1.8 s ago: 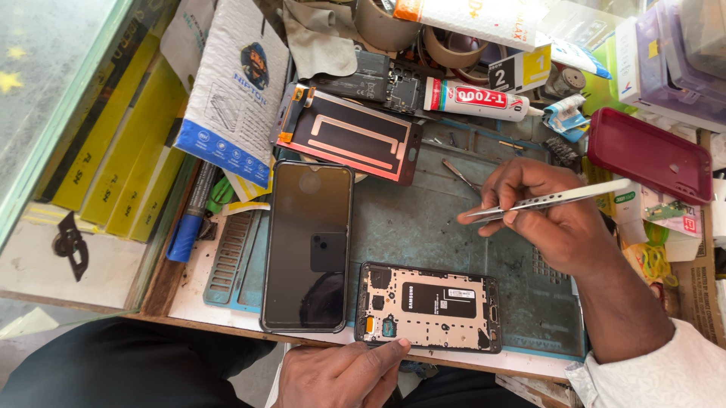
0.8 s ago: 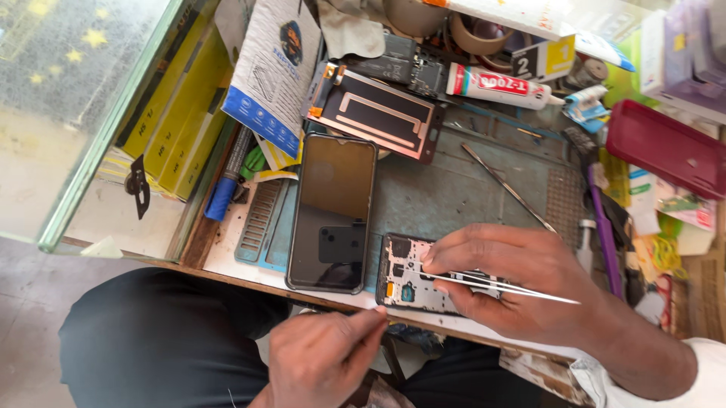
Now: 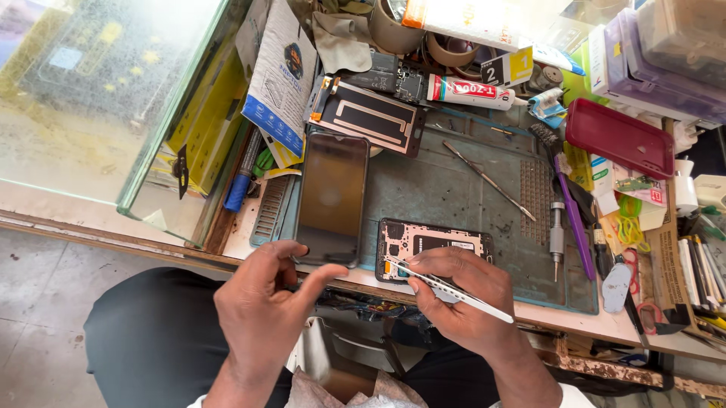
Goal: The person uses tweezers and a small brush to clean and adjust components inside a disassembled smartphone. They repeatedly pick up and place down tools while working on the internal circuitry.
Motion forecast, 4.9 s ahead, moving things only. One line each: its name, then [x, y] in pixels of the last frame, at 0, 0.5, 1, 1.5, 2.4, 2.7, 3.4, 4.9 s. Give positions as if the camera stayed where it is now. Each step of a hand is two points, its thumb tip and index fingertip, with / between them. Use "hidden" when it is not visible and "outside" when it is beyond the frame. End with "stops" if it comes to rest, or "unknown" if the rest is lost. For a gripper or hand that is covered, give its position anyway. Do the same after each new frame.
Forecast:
metal tweezers: [456, 294] [454, 296] [465, 304] [479, 296] [436, 331] [435, 324] [421, 310] [440, 321]
disassembled Samsung phone: [433, 254] [433, 254] [433, 254] [441, 255] stops
black smartphone: [332, 198] [325, 183] stops
left hand: [335, 267]/[299, 249] [382, 291]/[356, 246] [391, 295]/[371, 203] [407, 300]/[380, 211] [401, 298]/[386, 220] [402, 296]/[388, 218] [397, 295]/[385, 219] [399, 302]/[379, 223]
right hand: [414, 280]/[417, 266] [413, 284]/[414, 266] [426, 292]/[433, 280] [439, 280]/[445, 270] [410, 303]/[418, 296] [411, 302]/[416, 289] [399, 287]/[402, 274] [409, 299]/[417, 293]

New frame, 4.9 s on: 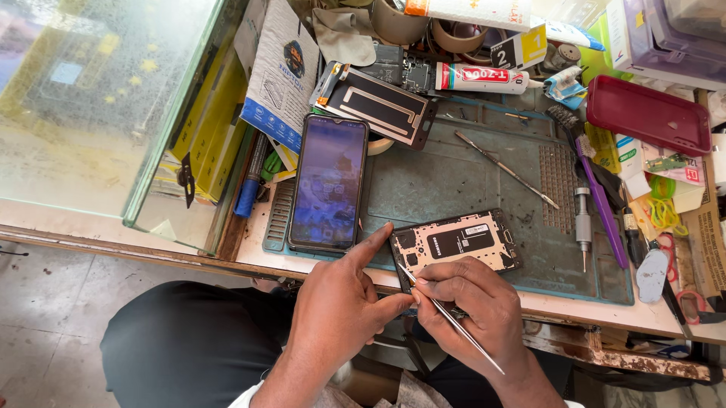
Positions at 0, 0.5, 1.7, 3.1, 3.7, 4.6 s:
metal tweezers: [451, 320] [435, 307] [442, 303] [436, 293] stops
right hand: [418, 297]/[426, 291] [408, 282]/[415, 275] [409, 279]/[417, 273] [404, 270]/[407, 260] [402, 267]/[407, 256] [403, 264]/[407, 253]

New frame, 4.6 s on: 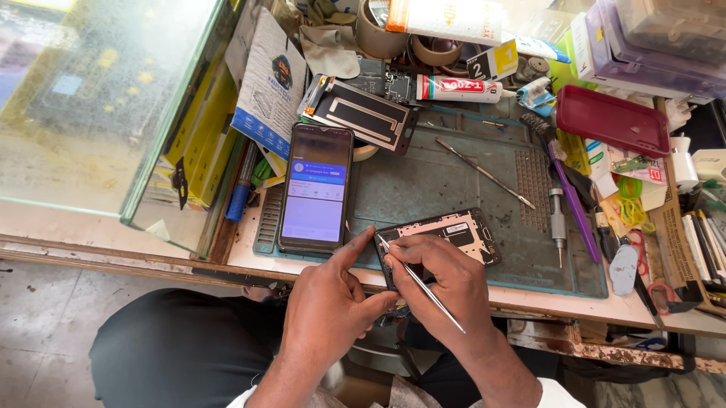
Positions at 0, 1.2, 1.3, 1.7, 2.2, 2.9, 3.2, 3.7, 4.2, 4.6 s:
metal tweezers: [422, 284] [429, 280] [431, 279] [419, 291] [421, 289] [417, 288] [427, 279] [427, 276] [450, 308] [458, 291]
right hand: [391, 262]/[394, 251] [392, 264]/[397, 261] [392, 265]/[396, 261] [387, 267]/[390, 260] [387, 266]/[393, 257] [384, 262]/[391, 253] [392, 256]/[397, 246] [390, 262]/[390, 248] [406, 296]/[413, 288] [411, 291]/[411, 285]

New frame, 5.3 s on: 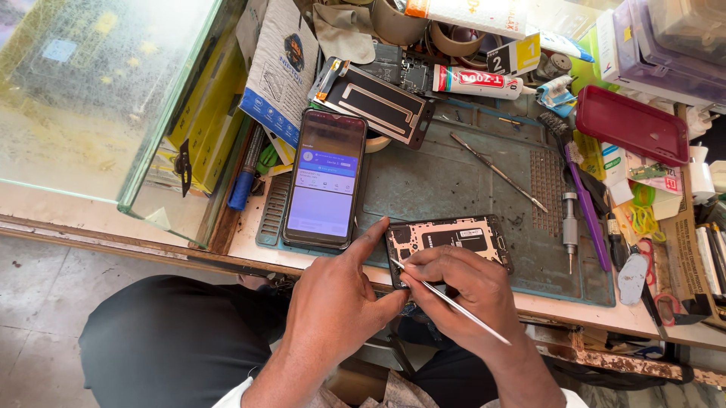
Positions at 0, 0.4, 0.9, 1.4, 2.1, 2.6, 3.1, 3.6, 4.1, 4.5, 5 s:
metal tweezers: [450, 301] [448, 299] [456, 299] [461, 297] [454, 291] [449, 292] [447, 291] [442, 291] [443, 289] [446, 287] [446, 280]
right hand: [408, 279]/[416, 275] [407, 280]/[417, 274] [414, 279]/[420, 273] [414, 279]/[421, 274] [411, 274]/[419, 270] [407, 272]/[416, 268] [409, 269]/[416, 266] [408, 266]/[413, 259] [406, 265]/[411, 256] [405, 265]/[410, 256] [406, 261]/[410, 246]

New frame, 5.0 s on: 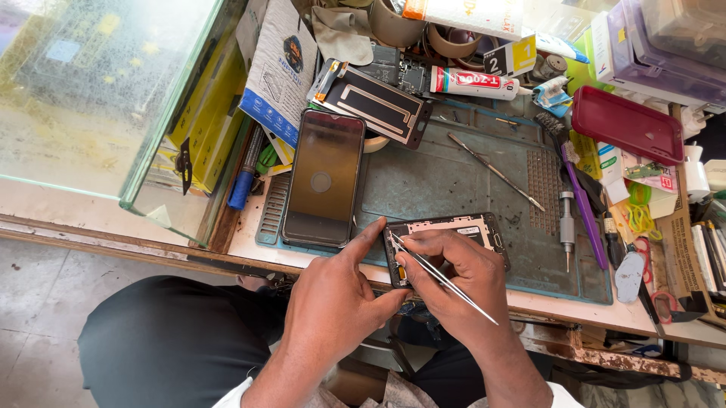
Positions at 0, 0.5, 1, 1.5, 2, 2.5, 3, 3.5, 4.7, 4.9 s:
metal tweezers: [444, 279] [446, 282] [447, 283] [446, 283] [437, 288] [436, 287] [436, 287] [484, 282] [614, 283] [601, 302]
left hand: [401, 297]/[377, 216] [399, 297]/[377, 215] [400, 298]/[378, 214] [400, 297]/[375, 214] [395, 298]/[375, 216] [396, 298]/[374, 216] [394, 300]/[374, 217] [399, 300]/[373, 215] [400, 306]/[366, 217] [437, 333]/[407, 246]
right hand: [403, 260]/[407, 245] [402, 264]/[406, 251] [404, 264]/[407, 254] [402, 264]/[408, 249] [396, 268]/[400, 254] [399, 261]/[403, 251] [397, 262]/[399, 249] [436, 251]/[442, 241] [606, 242]/[556, 227] [574, 260]/[542, 243]

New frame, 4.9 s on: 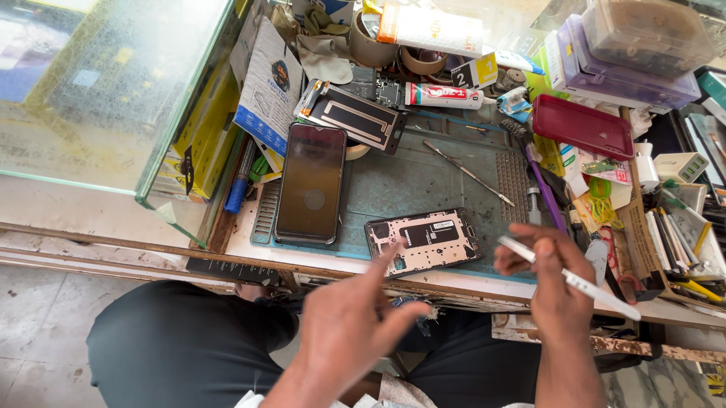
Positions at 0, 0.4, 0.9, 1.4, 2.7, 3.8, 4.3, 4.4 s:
metal tweezers: [569, 278] [593, 314] [661, 309] [634, 307] [522, 273] [426, 248] stops
left hand: [426, 314]/[394, 238] [510, 297]/[512, 289] [522, 255]/[510, 254] [508, 210]/[515, 205] [399, 291]/[359, 211] [391, 286]/[362, 213] stops
right hand: [542, 242]/[516, 231] [557, 286]/[543, 272] [650, 275]/[618, 284] [625, 275]/[603, 271] [490, 260]/[489, 239] [396, 245]/[400, 235] stops

